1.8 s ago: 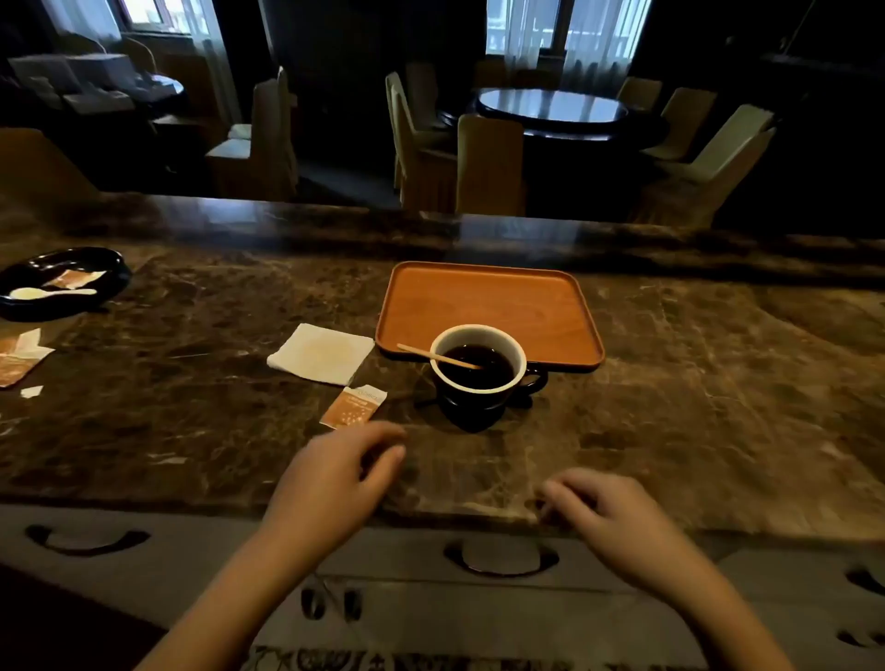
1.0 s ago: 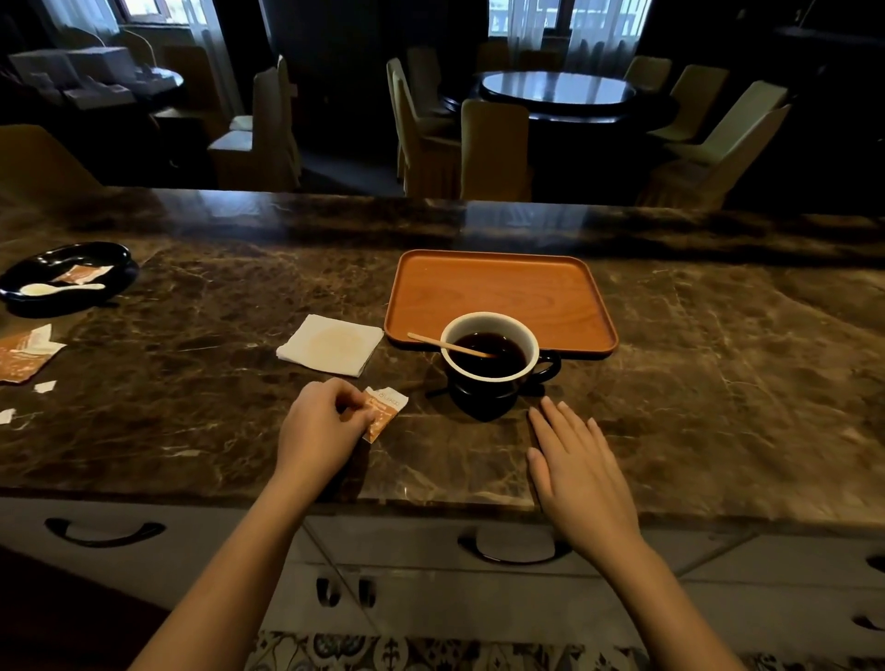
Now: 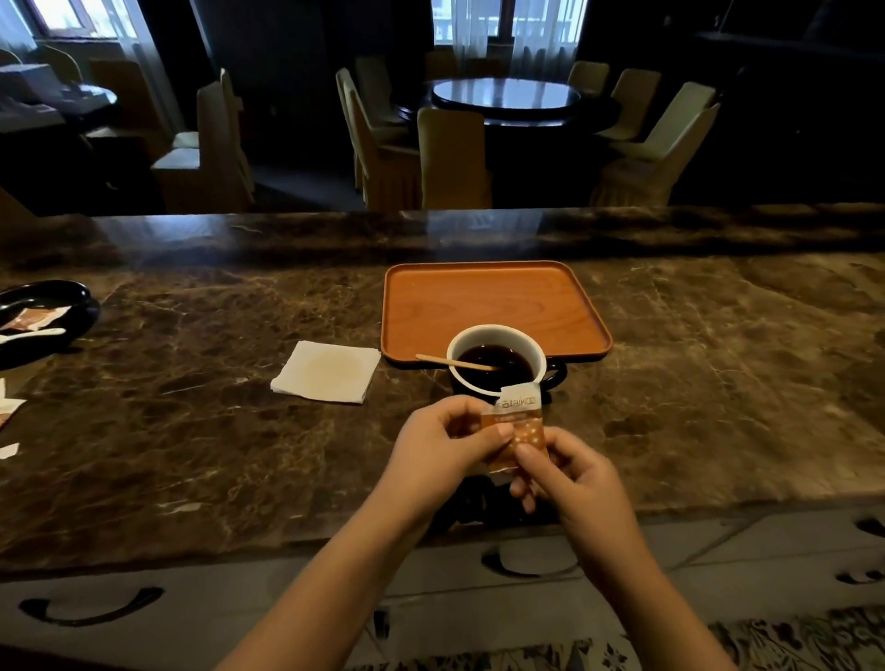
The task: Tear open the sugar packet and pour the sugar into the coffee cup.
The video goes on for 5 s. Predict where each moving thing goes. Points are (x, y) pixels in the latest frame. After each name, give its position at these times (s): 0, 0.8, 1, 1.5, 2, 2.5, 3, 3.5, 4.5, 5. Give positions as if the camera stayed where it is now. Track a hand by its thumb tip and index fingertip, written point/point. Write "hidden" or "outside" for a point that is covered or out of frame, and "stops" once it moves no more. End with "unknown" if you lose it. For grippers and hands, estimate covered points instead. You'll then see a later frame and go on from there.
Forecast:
orange and white sugar packet: (516, 425) (536, 287) (527, 294) (511, 303) stops
left hand: (505, 425)/(510, 417) (524, 293)/(520, 291) (514, 301)/(514, 301) (504, 306)/(501, 315) (504, 317)/(495, 324) (501, 316)/(495, 324) (505, 315)/(496, 328) (502, 318)/(494, 326) (502, 318)/(496, 328) (499, 316)/(497, 319)
right hand: (520, 451)/(500, 445) (537, 298)/(526, 298) (522, 305)/(521, 311) (512, 306)/(511, 317) stops

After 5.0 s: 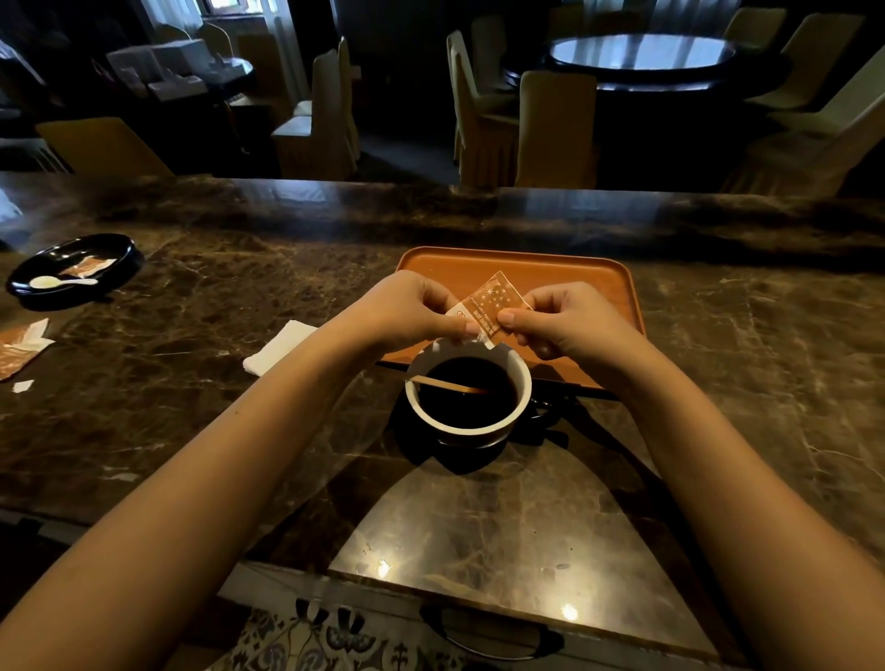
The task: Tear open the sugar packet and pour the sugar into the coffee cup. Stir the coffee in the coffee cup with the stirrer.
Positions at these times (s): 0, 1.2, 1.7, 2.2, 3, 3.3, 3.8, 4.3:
orange and white sugar packet: (491, 307) (361, 320) (303, 388) (336, 424) (317, 417) stops
wooden stirrer: (445, 385) (445, 385) (421, 366) (458, 374) (526, 387) (514, 368) (547, 373) (523, 393)
left hand: (481, 327)/(479, 331) (371, 294)/(379, 295) (313, 353)/(324, 352) (341, 391)/(340, 392) (409, 474)/(399, 415) stops
right hand: (495, 314)/(501, 333) (392, 312)/(383, 307) (373, 385)/(383, 351) (419, 352)/(427, 348) (516, 365)/(501, 378) (504, 361)/(488, 363) (540, 355)/(523, 366) (513, 381)/(492, 388)

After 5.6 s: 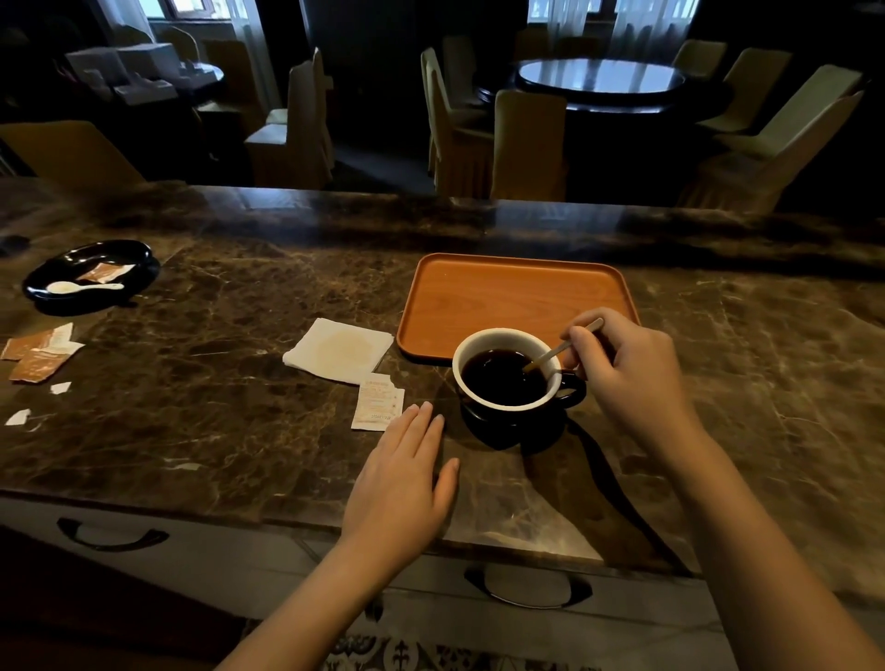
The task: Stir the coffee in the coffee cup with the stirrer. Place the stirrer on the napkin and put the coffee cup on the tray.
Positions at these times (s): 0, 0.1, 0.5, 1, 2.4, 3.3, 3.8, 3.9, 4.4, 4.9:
wooden stirrer: (560, 347) (563, 336) (565, 332) (576, 339) (324, 373) (333, 376) stops
black coffee cup with white rim: (506, 379) (506, 379) (506, 379) (506, 379) (506, 379) (506, 379) (506, 379) (506, 379) (506, 378) (534, 333)
left hand: (458, 452)/(446, 404) (458, 451)/(446, 402) (458, 451)/(446, 401) (458, 450)/(446, 400) (296, 424)/(272, 386) (387, 426)/(361, 374) (472, 435)/(453, 383) (471, 436)/(451, 384) (474, 444)/(453, 391) (474, 445)/(452, 390)
right hand: (571, 325)/(559, 329) (576, 318)/(562, 321) (585, 320)/(568, 319) (600, 327)/(581, 327) (298, 415)/(307, 384) (469, 392)/(471, 354) (549, 393)/(541, 365) (557, 388)/(545, 375) (561, 385)/(548, 388) (589, 343)/(573, 343)

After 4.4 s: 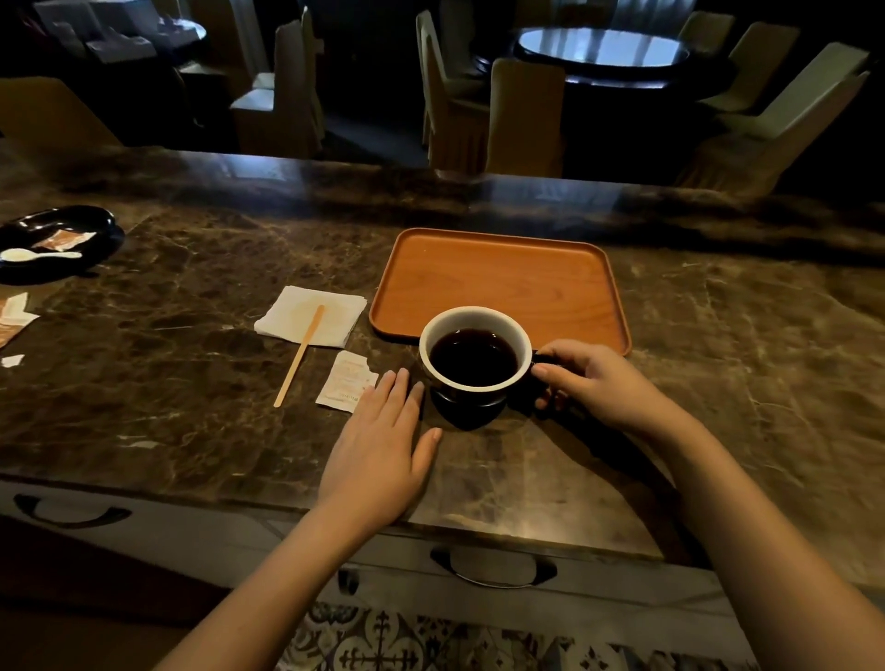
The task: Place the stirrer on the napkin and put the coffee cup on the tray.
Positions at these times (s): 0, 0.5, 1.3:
black coffee cup with white rim: (474, 358) (504, 313) (503, 269)
right hand: (533, 366)/(520, 369) (563, 324)/(547, 323) (551, 275)/(539, 275)

